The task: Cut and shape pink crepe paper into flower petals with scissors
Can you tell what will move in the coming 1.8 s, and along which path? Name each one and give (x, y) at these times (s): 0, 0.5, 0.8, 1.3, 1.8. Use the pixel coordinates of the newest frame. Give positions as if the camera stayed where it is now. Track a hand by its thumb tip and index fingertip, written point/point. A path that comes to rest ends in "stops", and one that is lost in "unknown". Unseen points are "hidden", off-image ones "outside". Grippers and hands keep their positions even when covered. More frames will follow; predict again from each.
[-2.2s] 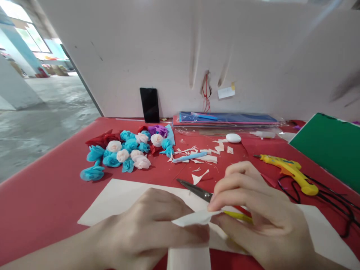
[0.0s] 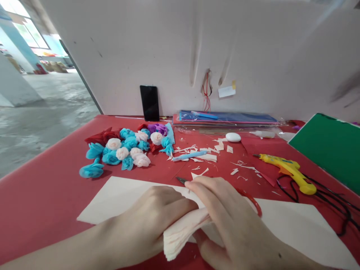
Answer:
folded pink crepe paper: (184, 229) (181, 228) (182, 210) (182, 214) (187, 195)
left hand: (193, 222)/(193, 231) (192, 221)/(181, 239) (170, 214)/(163, 222) (183, 221)/(169, 226) (188, 199)/(184, 218)
right hand: (202, 223)/(187, 186) (208, 215)/(195, 208) (200, 208)/(190, 214) (190, 215)/(187, 219) (195, 199)/(195, 204)

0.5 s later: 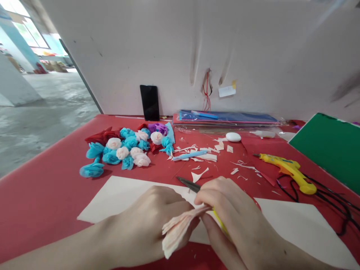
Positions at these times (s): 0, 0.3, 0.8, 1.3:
folded pink crepe paper: (181, 227) (182, 210) (182, 214) (187, 195)
left hand: (192, 220)/(181, 238) (170, 213)/(163, 222) (183, 220)/(169, 225) (188, 199)/(184, 217)
right hand: (208, 215)/(195, 207) (200, 208)/(190, 213) (190, 214)/(188, 218) (195, 198)/(195, 203)

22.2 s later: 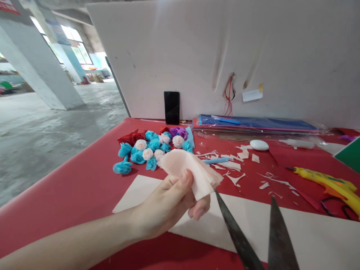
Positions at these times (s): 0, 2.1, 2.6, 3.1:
folded pink crepe paper: (191, 171) (192, 173) (192, 174) (211, 195)
left hand: (202, 171)/(198, 209) (209, 181)/(196, 215) (202, 169)/(200, 217) (223, 195)/(244, 193)

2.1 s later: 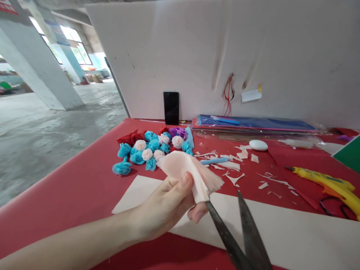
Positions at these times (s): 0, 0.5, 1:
folded pink crepe paper: (191, 173) (191, 174) (210, 196)
left hand: (208, 181)/(195, 216) (201, 170)/(199, 217) (222, 196)/(243, 193)

